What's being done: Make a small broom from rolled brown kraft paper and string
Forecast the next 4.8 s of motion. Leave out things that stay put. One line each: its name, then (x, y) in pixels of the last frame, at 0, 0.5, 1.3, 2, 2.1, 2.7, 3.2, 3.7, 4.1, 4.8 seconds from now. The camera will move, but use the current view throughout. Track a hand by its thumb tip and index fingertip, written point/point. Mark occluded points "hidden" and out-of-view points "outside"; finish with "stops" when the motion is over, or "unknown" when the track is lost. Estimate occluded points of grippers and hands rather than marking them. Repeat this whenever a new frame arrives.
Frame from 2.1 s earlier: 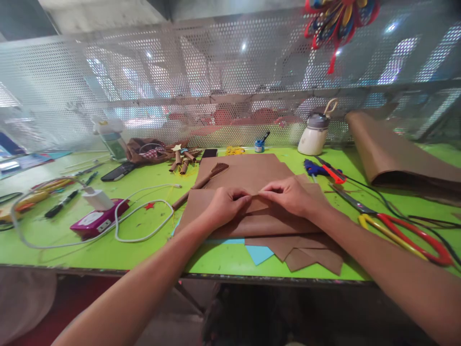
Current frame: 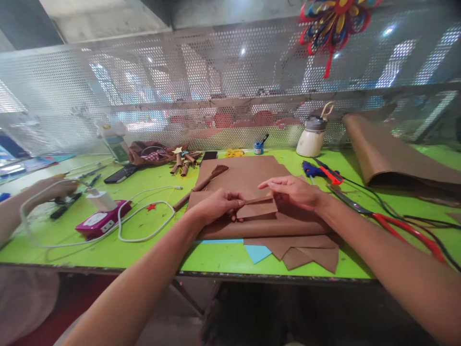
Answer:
small brown kraft paper strip: (256, 208) (256, 200) (252, 203) stops
left hand: (251, 204)/(247, 207) (251, 208)/(254, 211) (247, 198)/(242, 198) (245, 199)/(246, 193) (245, 200)/(246, 193) stops
right hand: (268, 188)/(259, 189) (262, 204)/(252, 200) (259, 200)/(256, 198) (261, 196)/(258, 190) (260, 197)/(259, 191) (257, 201)/(254, 195) stops

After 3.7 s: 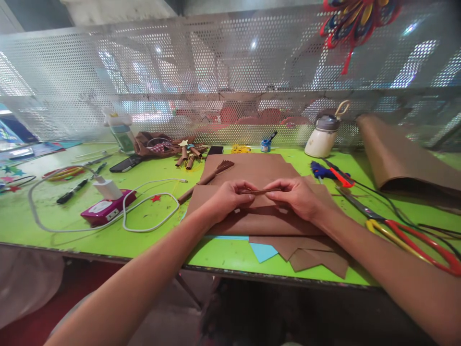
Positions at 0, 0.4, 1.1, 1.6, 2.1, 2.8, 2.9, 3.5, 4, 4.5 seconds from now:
left hand: (258, 198)/(257, 193) (260, 199)/(257, 194) (256, 198)/(254, 193) (258, 193)/(258, 190) (257, 194)/(258, 197) (261, 195)/(264, 201) stops
right hand: (267, 196)/(264, 192) (267, 195)/(264, 192) (267, 197)/(263, 192) (271, 190)/(267, 177) (268, 191)/(267, 180) (277, 191)/(262, 191) (276, 190)/(262, 191) (276, 191)/(260, 192) (278, 192)/(262, 193) (271, 197)/(266, 193)

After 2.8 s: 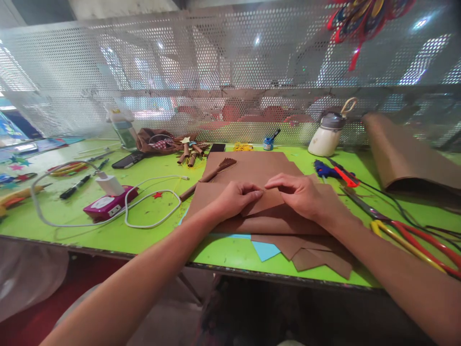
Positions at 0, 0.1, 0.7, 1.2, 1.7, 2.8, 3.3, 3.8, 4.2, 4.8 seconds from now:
right hand: (280, 189)/(265, 189) (280, 188)/(265, 189) (280, 190)/(263, 190) (282, 191)/(265, 191) (275, 195)/(270, 191) (279, 196)/(271, 188) (276, 193)/(266, 188) (269, 194)/(266, 184) stops

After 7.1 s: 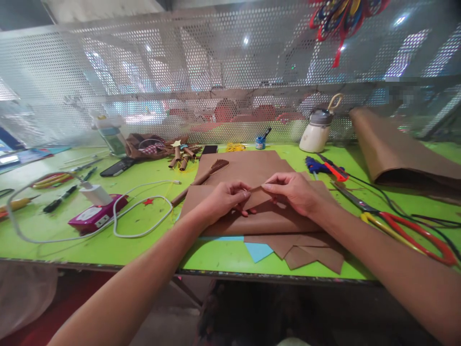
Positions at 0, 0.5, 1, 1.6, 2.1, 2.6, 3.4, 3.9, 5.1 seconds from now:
small brown kraft paper strip: (256, 197) (255, 200) (256, 200) (254, 208) (256, 208) (257, 209) (253, 204) (257, 206) (263, 196)
left hand: (254, 195)/(253, 193) (253, 198)/(251, 195) (255, 198)/(253, 198) (247, 207)/(251, 208) (245, 207)/(245, 213) (250, 214)/(246, 214) (252, 202)/(241, 214) (254, 203)/(251, 210) (258, 208)/(257, 216)
right hand: (264, 188)/(266, 190) (262, 197)/(260, 196) (265, 196)/(260, 191) (261, 206)/(257, 209) (266, 206)/(268, 211) (271, 209)/(271, 212) (267, 199)/(265, 204) (261, 202)/(265, 207) (266, 202)/(258, 200)

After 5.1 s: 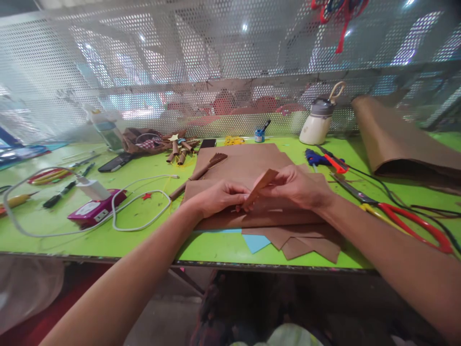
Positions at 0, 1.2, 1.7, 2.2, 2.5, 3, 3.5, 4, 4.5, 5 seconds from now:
small brown kraft paper strip: (259, 188) (253, 202) (254, 204) (253, 203) (254, 197) (253, 191) stops
left hand: (254, 201)/(254, 208) (248, 202)/(251, 203) (241, 201)/(245, 205) (235, 203)/(243, 208) (248, 196)/(242, 205) (252, 192)/(250, 202) (251, 193)/(247, 202) (249, 190)/(238, 202) (249, 189)/(240, 200) (251, 193)/(248, 202)
right hand: (262, 195)/(254, 193) (258, 202)/(255, 204) (267, 200)/(264, 205) (269, 203)/(271, 208) (268, 194)/(269, 201) (261, 191)/(253, 186) (258, 189)/(262, 195) (264, 180)/(266, 190) (261, 191)/(259, 192) (259, 190)/(259, 194)

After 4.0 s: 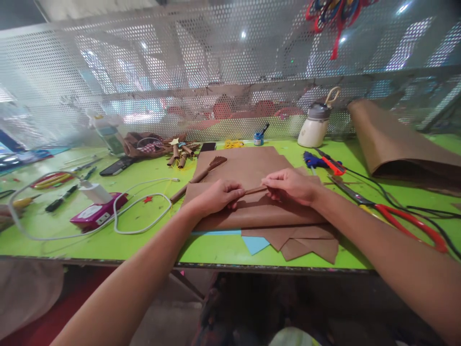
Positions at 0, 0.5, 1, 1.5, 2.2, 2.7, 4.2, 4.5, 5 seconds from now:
small brown kraft paper strip: (254, 190) (253, 191) (253, 192) (252, 196) (255, 193) (257, 190) (253, 204) stops
left hand: (248, 192)/(238, 204) (249, 192)/(240, 203) (250, 196)/(247, 205) (252, 197)/(246, 206) (250, 198)/(244, 206) (249, 195)/(242, 204) (251, 202)/(251, 206) stops
right hand: (263, 183)/(265, 193) (260, 193)/(259, 194) (258, 193)/(259, 196) (254, 197)/(258, 201) (262, 192)/(267, 194) (267, 184)/(269, 189) (256, 203)/(255, 207) stops

